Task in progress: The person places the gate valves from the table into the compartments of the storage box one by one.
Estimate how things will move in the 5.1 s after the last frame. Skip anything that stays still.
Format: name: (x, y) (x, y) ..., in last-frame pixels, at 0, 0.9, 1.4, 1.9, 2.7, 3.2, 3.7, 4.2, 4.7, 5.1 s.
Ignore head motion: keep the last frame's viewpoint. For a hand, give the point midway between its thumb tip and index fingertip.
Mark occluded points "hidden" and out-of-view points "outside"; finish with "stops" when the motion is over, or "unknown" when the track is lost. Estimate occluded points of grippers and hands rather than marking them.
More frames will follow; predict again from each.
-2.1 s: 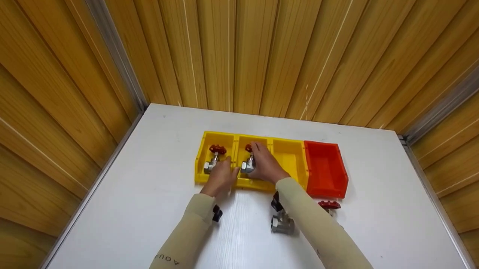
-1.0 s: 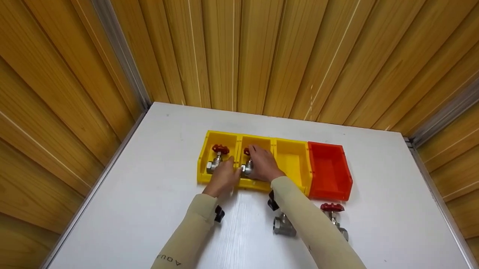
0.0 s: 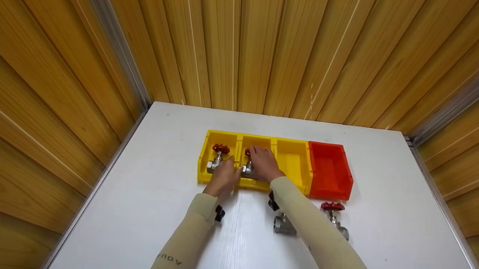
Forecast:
left hand: (242, 163) (242, 164) (242, 163) (242, 162) (254, 160) (261, 162) (268, 165) (273, 166) (276, 166) (277, 167)
right hand: (250, 163) (253, 160) (255, 161) (258, 163) (264, 173) (272, 176) (282, 181) (284, 189) (280, 201) (282, 211)

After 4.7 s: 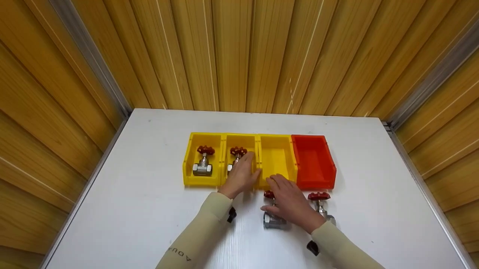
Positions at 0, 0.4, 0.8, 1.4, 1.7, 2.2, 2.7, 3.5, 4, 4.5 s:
steel gate valve with red handwheel: (273, 211) (273, 211) (273, 211) (273, 211) (273, 211) (274, 210) (275, 208) (279, 198) (279, 188) (278, 181)
right hand: (268, 196) (270, 206) (272, 211) (273, 210) (273, 212) (274, 211) (275, 208) (278, 199) (278, 190) (277, 183)

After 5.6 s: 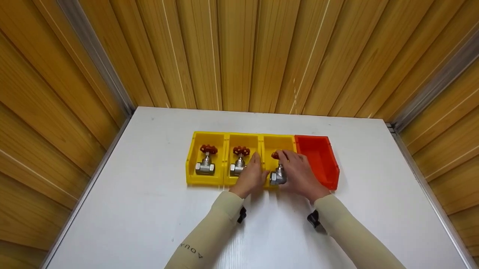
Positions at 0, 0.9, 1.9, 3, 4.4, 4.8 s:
left hand: (267, 162) (266, 163) (266, 162) (267, 162) (267, 162) (276, 157)
right hand: (280, 170) (277, 166) (278, 162) (273, 163) (287, 164) (298, 171)

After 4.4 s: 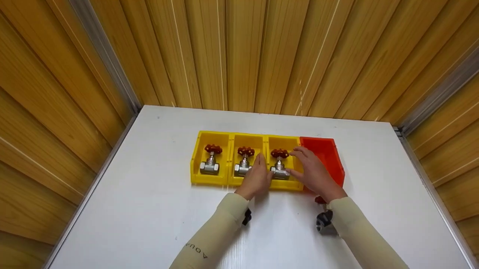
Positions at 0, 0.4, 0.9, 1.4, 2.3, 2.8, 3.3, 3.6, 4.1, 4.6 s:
steel gate valve with red handwheel: (326, 217) (326, 217) (326, 217) (326, 217) (328, 216) (327, 214) (325, 213) (324, 213) (324, 209) (326, 199)
left hand: (271, 163) (281, 158) (300, 166) (307, 167) stops
right hand: (292, 165) (303, 173) (318, 192) (324, 210) (323, 217) (324, 217) (324, 217) (324, 217) (325, 211) (327, 202)

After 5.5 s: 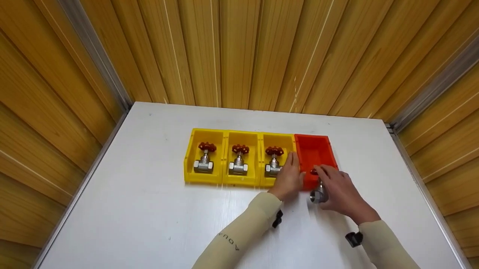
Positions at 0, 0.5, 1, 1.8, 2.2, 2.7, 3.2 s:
steel gate valve with red handwheel: (320, 188) (319, 181) (317, 176) (315, 167) (314, 163) stops
right hand: (319, 188) (318, 182) (316, 176) (315, 168) (314, 164) stops

